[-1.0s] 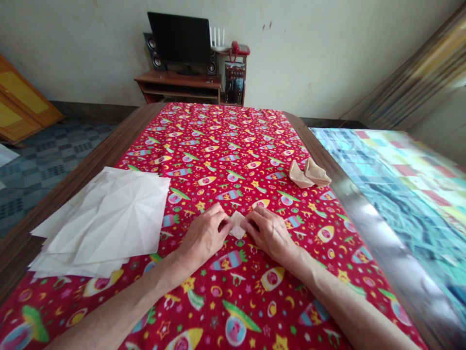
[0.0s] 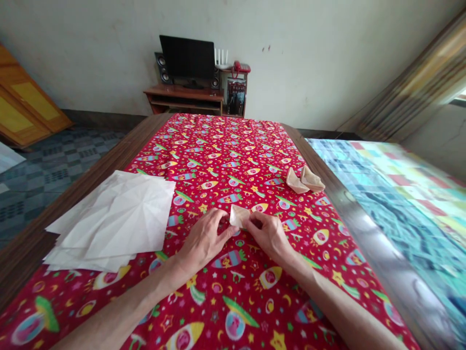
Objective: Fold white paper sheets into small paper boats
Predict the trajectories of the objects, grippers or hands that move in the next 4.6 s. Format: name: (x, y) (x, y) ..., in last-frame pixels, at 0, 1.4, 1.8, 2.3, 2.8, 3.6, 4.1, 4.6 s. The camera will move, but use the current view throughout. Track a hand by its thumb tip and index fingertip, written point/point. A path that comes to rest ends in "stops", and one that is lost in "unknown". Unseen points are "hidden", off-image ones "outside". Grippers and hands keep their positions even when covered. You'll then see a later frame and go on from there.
small folded paper boat: (240, 218) (234, 226) (233, 226) (233, 225) (233, 227) (238, 216) (236, 211) (241, 216)
left hand: (235, 226)/(229, 222) (228, 223)/(224, 228) (229, 221)/(221, 226) (223, 224)/(218, 225) (232, 216)/(228, 220) (227, 206)/(225, 210) (215, 204)/(213, 208) (222, 222)/(244, 214)
right hand: (246, 221)/(251, 232) (240, 221)/(243, 227) (238, 220)/(246, 226) (242, 222)/(247, 227) (243, 226)/(245, 231) (251, 209)/(250, 214) (257, 205)/(257, 212) (255, 210)/(256, 216)

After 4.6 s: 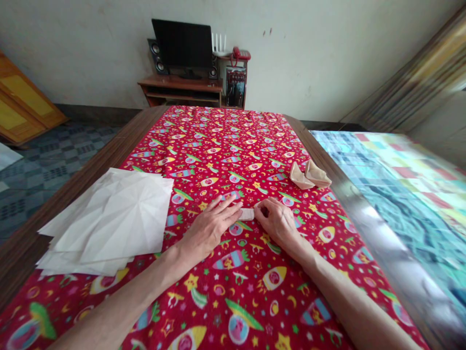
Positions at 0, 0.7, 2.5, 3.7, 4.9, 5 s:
left hand: (223, 221)/(246, 212) (236, 235)/(245, 216) (235, 208)/(236, 193) (236, 212)/(241, 203) (239, 209)/(243, 199) (240, 206)/(240, 193)
right hand: (258, 207)/(258, 213) (245, 241)/(240, 216) (242, 213)/(239, 211) (249, 211)/(249, 217) (248, 212)/(245, 215) (256, 204)/(251, 207)

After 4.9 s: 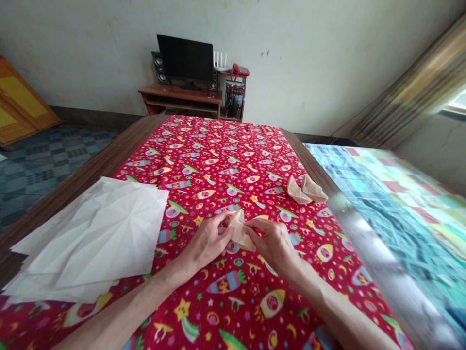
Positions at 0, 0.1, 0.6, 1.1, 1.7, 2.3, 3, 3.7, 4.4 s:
small folded paper boat: (240, 230) (246, 226) (306, 186) (305, 185) (302, 188) (294, 190) stops
creased white paper sheet: (118, 230) (118, 230) (118, 230) (118, 230) (118, 230) (118, 230) (118, 230) (116, 230) (129, 229)
left hand: (237, 226)/(240, 214) (237, 222)/(238, 207) (231, 224)/(240, 221) (231, 225)/(240, 222) (231, 226)/(240, 223) (231, 226)/(242, 226) (230, 227)/(242, 227) (146, 255)/(157, 229) (124, 258)/(157, 242)
right hand: (246, 228)/(242, 231) (254, 220)/(249, 223) (314, 182)/(311, 185) (312, 182)/(310, 182) (304, 187)/(304, 191) (292, 190)/(294, 195) (298, 185)/(298, 191) (243, 243)/(250, 251) (244, 244)/(250, 252)

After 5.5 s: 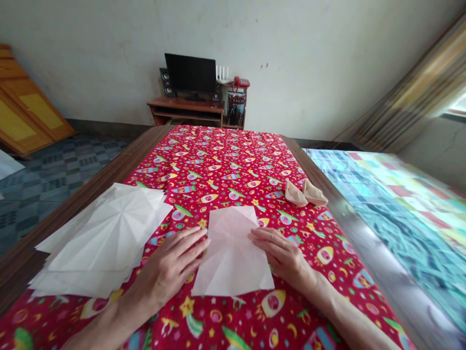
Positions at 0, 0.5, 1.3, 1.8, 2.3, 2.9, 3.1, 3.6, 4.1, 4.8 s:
creased white paper sheet: (232, 249) (232, 249) (231, 227) stops
left hand: (197, 256)/(211, 242) (205, 257)/(218, 252) (210, 234)/(205, 243) (212, 229)/(214, 218) (232, 247)/(241, 230) (231, 247)/(241, 230) (231, 246)/(241, 230) (234, 251)/(243, 233) (234, 253)/(246, 237) (199, 263)/(213, 247)
right hand: (266, 249)/(251, 242) (260, 257)/(248, 250) (252, 228)/(259, 240) (251, 225)/(257, 236) (251, 225)/(257, 236) (252, 224)/(257, 236) (251, 224)/(257, 235) (251, 223)/(257, 235) (238, 273)/(237, 241) (253, 268)/(247, 243)

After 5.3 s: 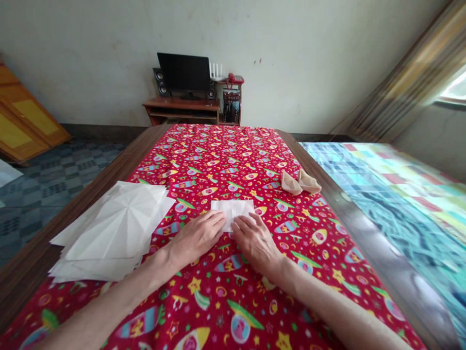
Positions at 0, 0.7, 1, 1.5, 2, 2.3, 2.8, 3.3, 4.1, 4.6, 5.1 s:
creased white paper sheet: (232, 214) (230, 219) (236, 230) (240, 228) (239, 219) stops
left hand: (222, 230)/(230, 223) (212, 224)/(225, 220) (222, 244)/(230, 242) (225, 234)/(233, 234) (226, 223)/(223, 230) (227, 217)/(222, 224) (229, 219)/(242, 210) (240, 236)/(251, 222) (241, 242)/(248, 222) (235, 247)/(243, 228) (232, 231)/(237, 215)
right hand: (236, 233)/(231, 231) (246, 227)/(239, 225) (251, 233)/(247, 233) (257, 237)/(253, 239) (254, 227)/(261, 240) (255, 225)/(262, 238) (255, 225)/(261, 236) (255, 224)/(261, 235) (245, 262)/(242, 231) (251, 253)/(246, 232) (255, 229)/(250, 215)

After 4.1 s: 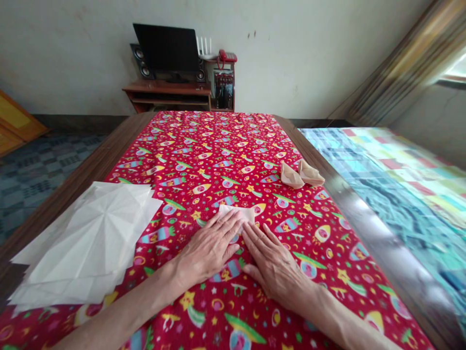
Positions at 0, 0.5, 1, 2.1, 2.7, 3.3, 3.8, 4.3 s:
creased white paper sheet: (237, 218) (237, 219) (239, 220) (248, 188) (232, 215) stops
left hand: (238, 245)/(246, 222) (232, 252)/(240, 229) (228, 234)/(233, 214) (205, 225)/(208, 197) (225, 241)/(229, 241) (223, 228)/(216, 235) stops
right hand: (243, 267)/(239, 234) (250, 257)/(244, 234) (253, 229)/(247, 213) (268, 202)/(270, 207) (245, 238)/(243, 240) (252, 249)/(241, 238) (252, 247)/(241, 235) (253, 246)/(242, 232)

